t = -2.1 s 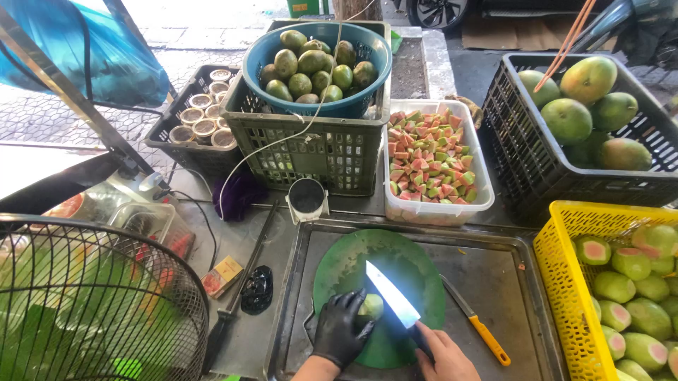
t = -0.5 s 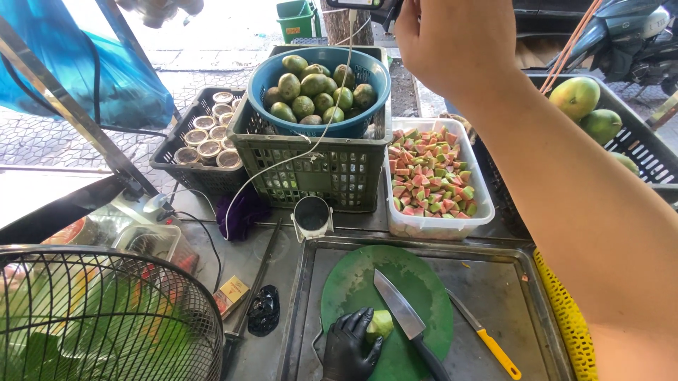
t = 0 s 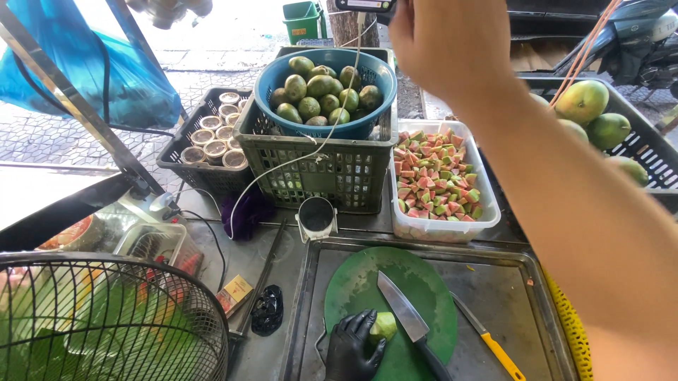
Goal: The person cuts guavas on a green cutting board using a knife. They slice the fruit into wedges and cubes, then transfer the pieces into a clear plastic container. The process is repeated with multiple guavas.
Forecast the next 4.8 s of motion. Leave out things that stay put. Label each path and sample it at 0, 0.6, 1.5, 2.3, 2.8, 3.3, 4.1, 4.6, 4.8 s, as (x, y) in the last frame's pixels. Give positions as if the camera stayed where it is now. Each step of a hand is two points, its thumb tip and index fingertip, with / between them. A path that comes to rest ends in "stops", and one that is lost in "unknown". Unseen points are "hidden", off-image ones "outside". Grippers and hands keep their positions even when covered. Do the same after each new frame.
large black-handled knife: (411, 322) (405, 321) (424, 327) (414, 325) (419, 327) (419, 322) stops
left hand: (381, 341)/(372, 310) (387, 352)/(382, 315) (400, 348)/(386, 304) stops

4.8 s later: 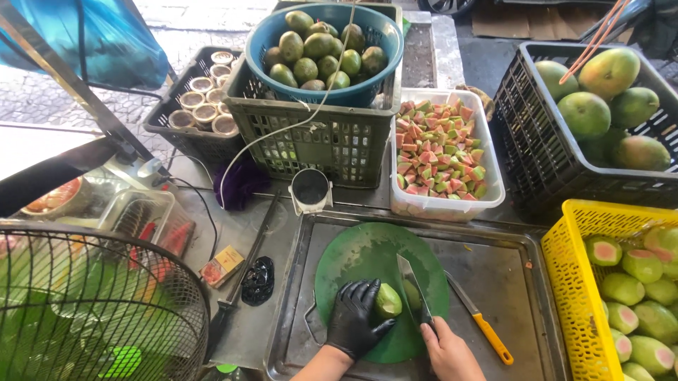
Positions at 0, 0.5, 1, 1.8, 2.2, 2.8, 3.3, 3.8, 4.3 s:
large black-handled knife: (415, 294) (411, 295) (408, 299) (414, 297) (404, 312) (388, 300) (398, 322) (391, 315) (381, 309)
left hand: (392, 320)/(375, 280) (391, 323)/(381, 284) (392, 325)/(381, 287) (383, 329)/(368, 293) (382, 329)/(367, 293) (381, 329)/(368, 295) (383, 333)/(367, 300) (384, 332)/(366, 300) (380, 328)/(363, 298)
right hand: (424, 328)/(428, 325) (422, 327)/(428, 316) (419, 331)/(425, 321) (428, 334)/(437, 334) (416, 337)/(426, 335) (400, 326)/(408, 327) (412, 348)/(422, 349) (410, 349)/(418, 350) (402, 342)/(405, 338)

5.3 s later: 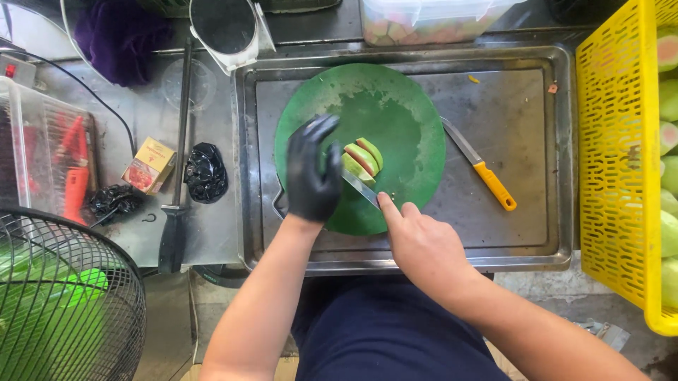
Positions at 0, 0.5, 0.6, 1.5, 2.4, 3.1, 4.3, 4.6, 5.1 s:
large black-handled knife: (363, 190) (372, 195) (373, 193) (380, 189) (391, 190) (382, 186) (381, 202) (380, 202) (353, 170)
peeled green guava: (360, 161) (360, 161) (360, 161) (387, 166) (370, 176) (355, 180) (349, 177) (347, 177) (346, 172)
left hand: (333, 150)/(331, 126) (382, 130)/(382, 109) (380, 130)/(381, 108) (364, 195)/(392, 155) (356, 199)/(358, 166) (349, 195)/(352, 175) (351, 203)/(343, 180) stops
right hand: (399, 231)/(385, 193) (400, 229)/(388, 194) (400, 227)/(388, 193) (395, 214)/(392, 187) (413, 232)/(411, 199) (405, 225)/(398, 193) (403, 241)/(404, 217) (403, 241)/(406, 218) (374, 203)/(383, 201)

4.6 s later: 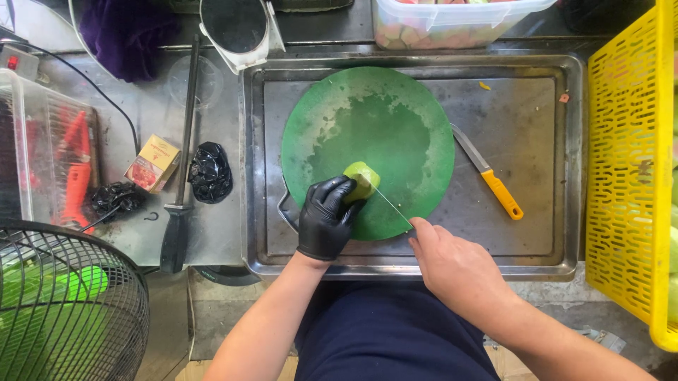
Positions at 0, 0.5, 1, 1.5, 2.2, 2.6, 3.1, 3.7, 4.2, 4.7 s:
large black-handled knife: (391, 205) (363, 171) (386, 201) (363, 180) (372, 201) (357, 182) (385, 208) (446, 182) (434, 171) (434, 174)
peeled green guava: (360, 181) (361, 177) (363, 178) (364, 176) (363, 177) (363, 175) (377, 176) (367, 165) (362, 160) (380, 68)
left hand: (359, 204)/(352, 182) (358, 203)/(352, 182) (356, 203)/(348, 189) (355, 205)/(350, 189) (353, 204)/(346, 195) (352, 204)/(347, 194) (367, 219)/(403, 177) (379, 187)/(382, 175) (377, 158)/(378, 143) (404, 65)/(402, 36)
right hand: (413, 245)/(417, 223) (383, 205)/(393, 204) (408, 242)/(416, 233) (384, 217)/(392, 215) (395, 244)/(404, 238) (379, 222)/(389, 216) (401, 244)/(400, 215) (458, 210)/(458, 193) (440, 208)/(439, 190) (442, 214)/(442, 199)

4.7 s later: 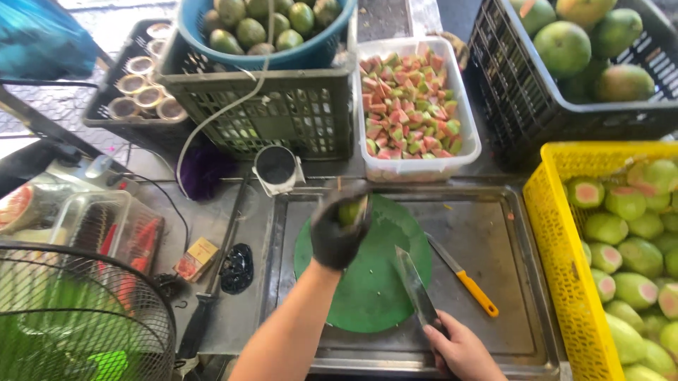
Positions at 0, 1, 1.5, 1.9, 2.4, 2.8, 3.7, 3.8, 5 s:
large black-handled knife: (418, 293) (423, 291) (424, 291) (396, 303) (402, 260) (388, 267) (397, 263) stops
small guava with pink cut end: (625, 203) (625, 203) (625, 203) (625, 203) (625, 203) (625, 203) (591, 181) (597, 175) (357, 290)
round guava with pink cut end: (655, 178) (655, 178) (655, 178) (655, 178) (655, 178) (655, 178) (655, 178) (655, 178) (673, 138)
left hand: (364, 210)/(360, 196) (355, 272)/(347, 269) (362, 201)/(353, 205) (392, 99)/(383, 69) (339, 290)/(346, 278) (379, 173)/(381, 161) (312, 284)/(315, 273) (304, 285)/(307, 273) (366, 299)/(357, 269)
right hand: (426, 329)/(427, 316) (426, 328)/(422, 314) (426, 330)/(422, 320) (414, 346)/(417, 304) (416, 310)/(418, 277) (402, 312)/(402, 282) (565, 185)/(608, 176) (568, 172)/(605, 167) (664, 142)/outside

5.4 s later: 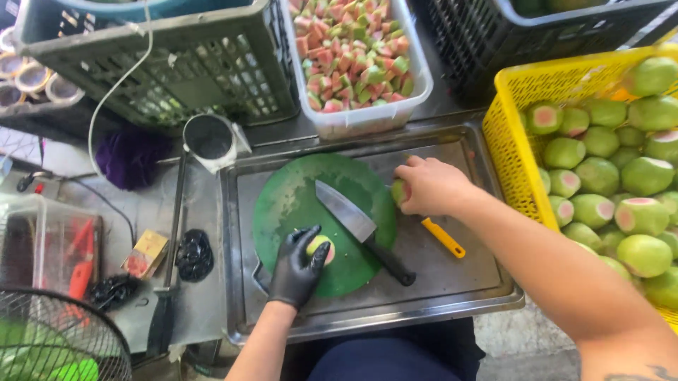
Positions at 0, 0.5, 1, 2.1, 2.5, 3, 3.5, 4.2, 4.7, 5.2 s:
large black-handled knife: (359, 226) (359, 226) (344, 216) (325, 246) (322, 246) (329, 245) (346, 250) (343, 252) (341, 253) (336, 243)
small guava with pink cut end: (319, 250) (303, 240) (303, 241) (317, 237) (318, 234) (313, 232) (315, 226) (317, 218) (322, 234) (306, 244)
left hand: (326, 250)/(317, 228) (314, 254)/(284, 221) (307, 261)/(294, 221) (322, 257)/(303, 224) (323, 254)/(302, 227) (310, 250)/(290, 227) (363, 204)/(352, 181) (336, 206)/(321, 177) (320, 252)/(309, 215) (316, 260)/(298, 230)
right hand: (404, 207)/(396, 179) (395, 210)/(388, 167) (370, 266)/(366, 228) (360, 282)/(361, 267) (357, 282)/(358, 269) (362, 276)/(365, 266) (365, 271)/(372, 263) (361, 271)/(365, 262) (358, 269)/(362, 270) (358, 264)/(364, 254)

